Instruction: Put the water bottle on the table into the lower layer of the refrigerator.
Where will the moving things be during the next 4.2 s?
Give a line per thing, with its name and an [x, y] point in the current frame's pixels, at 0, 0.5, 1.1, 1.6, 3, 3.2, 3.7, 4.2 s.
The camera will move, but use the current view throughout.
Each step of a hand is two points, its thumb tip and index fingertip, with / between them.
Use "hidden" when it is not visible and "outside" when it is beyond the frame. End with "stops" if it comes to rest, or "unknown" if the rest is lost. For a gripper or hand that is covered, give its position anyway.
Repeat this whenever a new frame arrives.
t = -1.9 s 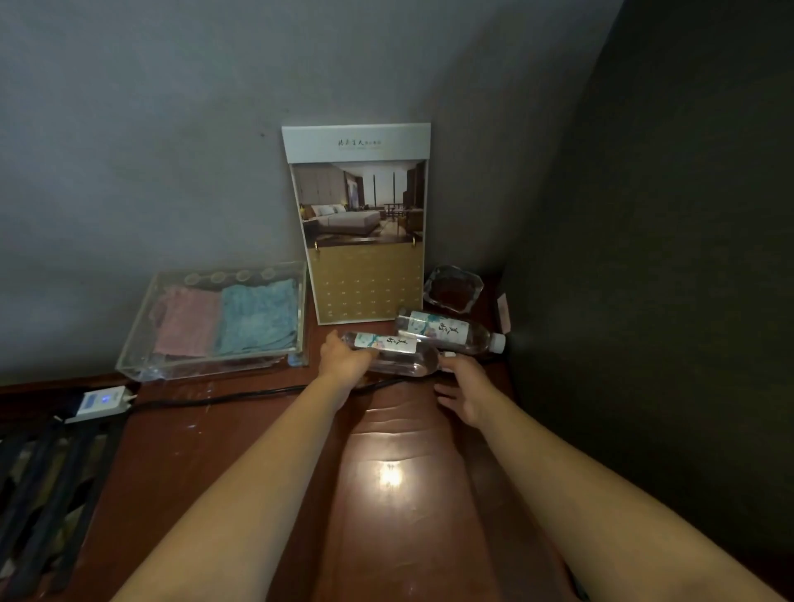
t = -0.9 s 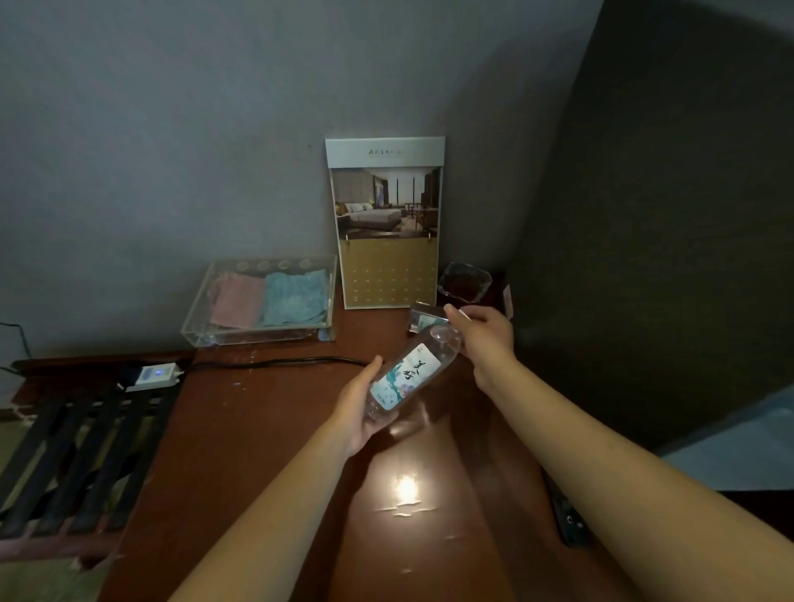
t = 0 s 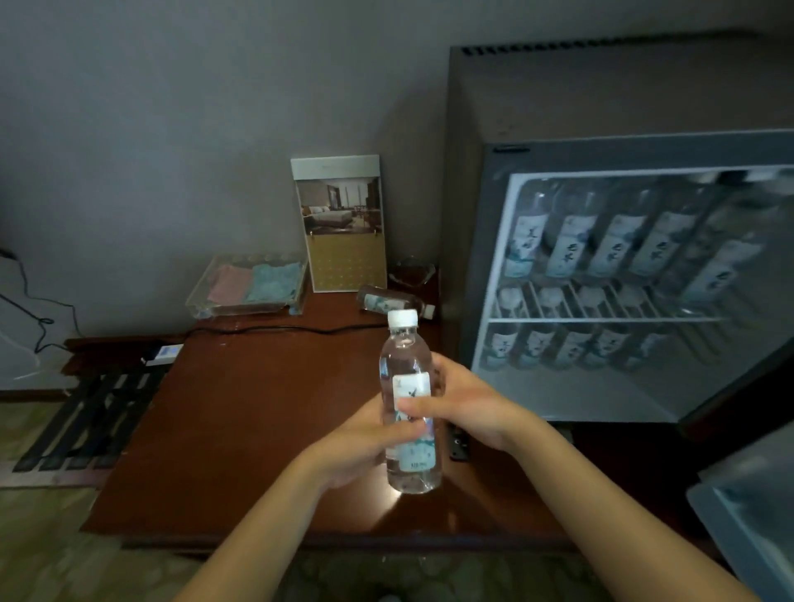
clear water bottle with white cap: [408, 403] [607, 359] [675, 244] [658, 252] stops
left hand: [429, 429]/[433, 388] [625, 397]/[622, 343] [689, 276]/[663, 236] [656, 272]/[623, 264] [390, 406]/[400, 412] [354, 381]/[363, 379] [319, 337]/[327, 335] [322, 334]/[331, 332]
right hand: [394, 409]/[394, 366] [594, 380]/[590, 327] [678, 250]/[692, 221] [658, 267]/[667, 274] [432, 416]/[426, 422] [390, 395]/[385, 401] [386, 339]/[394, 331] [384, 322]/[392, 287]

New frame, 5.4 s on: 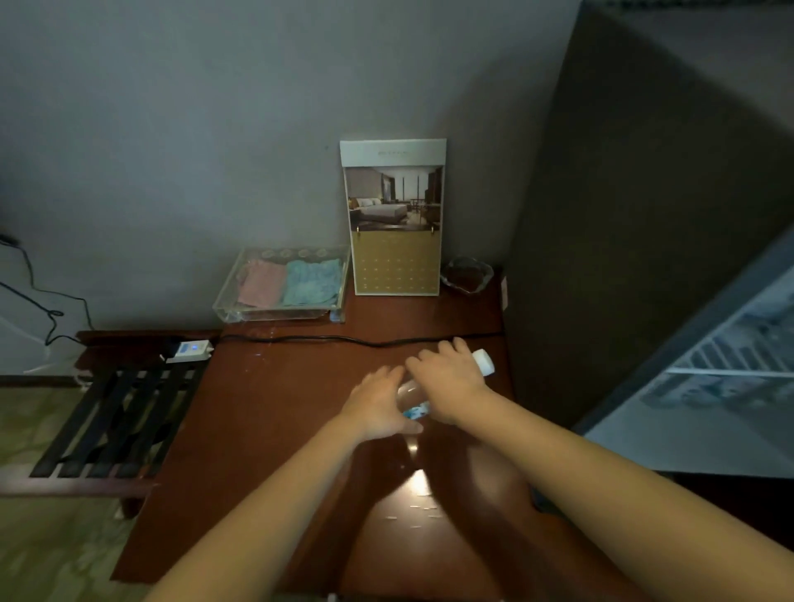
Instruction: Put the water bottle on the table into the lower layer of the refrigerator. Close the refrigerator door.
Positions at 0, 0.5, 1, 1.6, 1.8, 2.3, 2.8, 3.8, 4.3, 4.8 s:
clear water bottle with white cap: [434, 389] [557, 549] outside outside outside outside outside outside stops
left hand: [425, 428]/[412, 373] [534, 565]/[523, 488] outside outside/[778, 297] outside outside/[754, 290] outside/[754, 277] [782, 530]/[745, 486] outside unknown
right hand: [424, 404]/[413, 365] [527, 515]/[503, 413] [792, 532]/outside outside outside outside outside outside outside unknown

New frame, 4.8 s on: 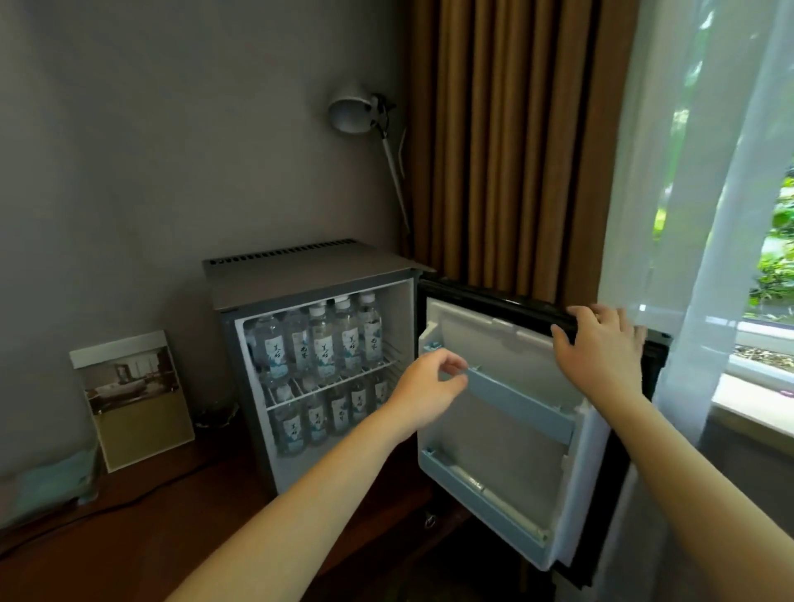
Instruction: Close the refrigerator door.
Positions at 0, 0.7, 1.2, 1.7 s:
mini refrigerator door: [521, 422] [490, 431] [396, 436] [362, 391]
left hand: [465, 371]/[469, 367] [476, 350]/[483, 342] [277, 391]/[302, 383] [257, 388]/[217, 348]
right hand: [557, 329]/[575, 314] [514, 364]/[516, 340] [352, 390]/[344, 355] [280, 370]/[257, 318]

